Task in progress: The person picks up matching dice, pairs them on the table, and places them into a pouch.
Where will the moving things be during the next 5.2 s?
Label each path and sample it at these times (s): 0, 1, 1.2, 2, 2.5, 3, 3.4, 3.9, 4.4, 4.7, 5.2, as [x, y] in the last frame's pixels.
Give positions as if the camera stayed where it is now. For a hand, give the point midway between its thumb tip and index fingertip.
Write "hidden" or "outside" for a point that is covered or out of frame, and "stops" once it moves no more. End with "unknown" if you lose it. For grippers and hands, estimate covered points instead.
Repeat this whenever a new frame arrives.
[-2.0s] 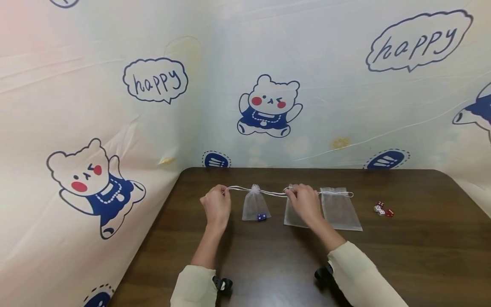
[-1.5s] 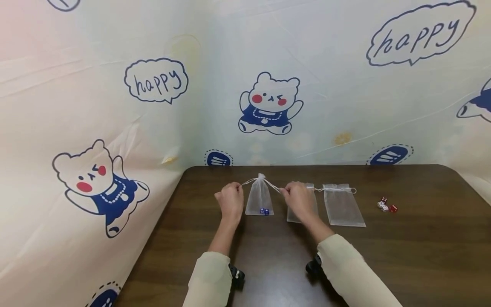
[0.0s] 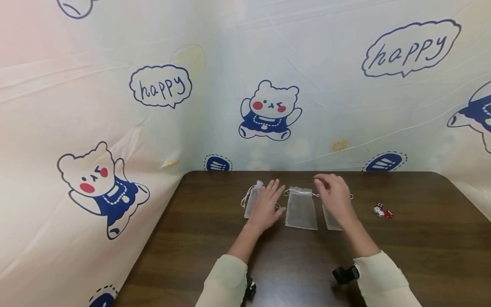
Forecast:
red die: [389, 214] hidden hidden [389, 214] [389, 210] [357, 209] [328, 226] [320, 242] stops
left hand: [277, 197] [304, 222] [304, 220] unknown
right hand: [309, 180] [361, 191] [377, 194] [386, 216] [386, 212] [353, 212] [322, 228] [315, 244] [315, 235] [330, 210] [365, 197]

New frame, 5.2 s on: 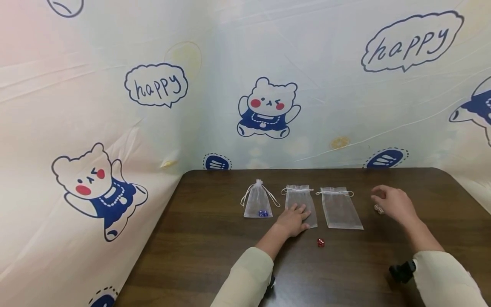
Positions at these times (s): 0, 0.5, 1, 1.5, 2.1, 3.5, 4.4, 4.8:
red die: [380, 202] [380, 202] [380, 202] [377, 198] [343, 215] [327, 243] stops
right hand: [365, 195] [377, 201] [376, 205] [371, 202] [339, 215] [323, 246] [325, 232] [320, 220]

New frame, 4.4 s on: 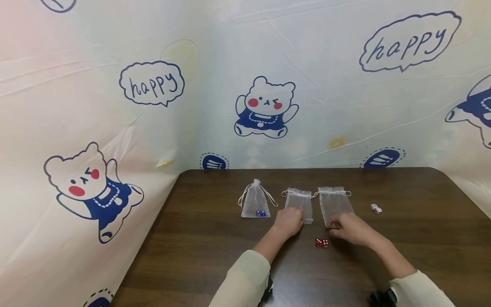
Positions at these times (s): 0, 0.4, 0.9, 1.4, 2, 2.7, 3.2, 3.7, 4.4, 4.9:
sheer white drawstring pouch: [298, 205] [298, 204] [319, 209] [312, 209] [320, 204] [314, 206] [308, 213] [302, 209] [302, 209] [301, 212]
red die: [325, 243] [325, 243] [325, 243] [325, 243] [325, 243] [325, 243] [325, 243] [325, 243] [326, 243] [334, 226]
left hand: [295, 221] [296, 214] [315, 215] [320, 227] [295, 194] [294, 201] [292, 201] [287, 198] stops
right hand: [323, 232] [318, 220] [318, 207] [317, 205] [329, 194] [321, 203] [319, 205] [315, 227] [319, 246] [326, 229]

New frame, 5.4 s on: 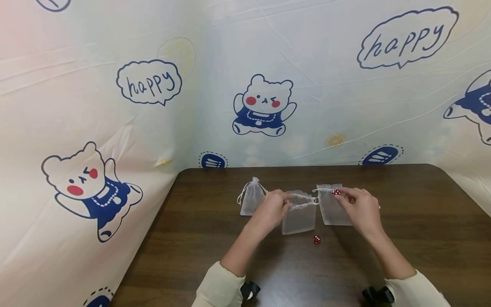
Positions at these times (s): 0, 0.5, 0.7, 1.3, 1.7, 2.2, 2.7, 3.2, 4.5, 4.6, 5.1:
red die: [317, 240] [317, 240] [317, 240] [317, 240] [317, 240] [317, 240] [317, 240] [317, 239] [324, 207] [326, 201] [330, 188]
red die: [336, 193] [330, 184] [322, 186] [308, 195] [303, 223] [293, 223] stops
right hand: [330, 195] [325, 187] [318, 188] [303, 196] [305, 196] [310, 200] [312, 219] [310, 236] [318, 209] [320, 203] [325, 190]

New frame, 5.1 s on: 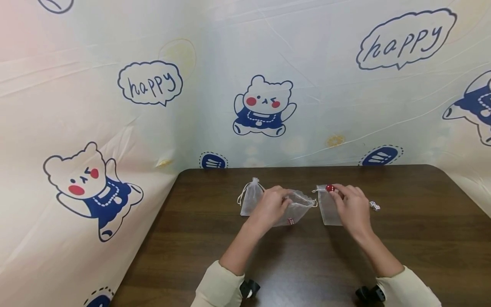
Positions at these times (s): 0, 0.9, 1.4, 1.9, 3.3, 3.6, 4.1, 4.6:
sheer white drawstring pouch: [296, 209] [300, 211] [300, 212] [300, 211] [306, 212] [305, 210] [306, 209] [305, 206]
red die: [330, 188] [312, 193] [303, 213] [297, 223] [311, 224] [312, 221] [315, 225] [312, 217]
red die: [291, 222] [294, 225] [295, 224] [293, 226] [306, 226] [308, 223] [309, 224] [306, 217]
left hand: [286, 198] [290, 200] [291, 200] [290, 199] [295, 207] [290, 200] [282, 195] [275, 192]
right hand: [325, 190] [306, 194] [299, 196] [310, 192] [319, 196] [321, 195] [331, 190] [344, 187]

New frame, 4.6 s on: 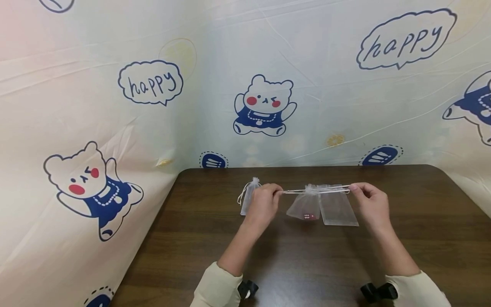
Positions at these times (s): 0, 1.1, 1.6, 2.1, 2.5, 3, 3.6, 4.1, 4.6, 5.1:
sheer white drawstring pouch: [305, 206] [307, 204] [305, 207] [297, 205] [295, 202] [294, 198] stops
red die: [312, 217] [312, 214] [311, 220] [304, 216] [304, 215] [304, 213] [301, 208] stops
red die: [306, 217] [307, 214] [305, 220] [298, 215] [298, 214] [298, 213] [296, 208] stops
left hand: [276, 192] [272, 191] [269, 193] [263, 195] [264, 194] [268, 190] [274, 201] [284, 197] [327, 194] [342, 211]
right hand: [345, 186] [352, 186] [349, 188] [335, 185] [328, 186] [315, 190] [300, 207] [315, 198] [346, 200] [357, 204]

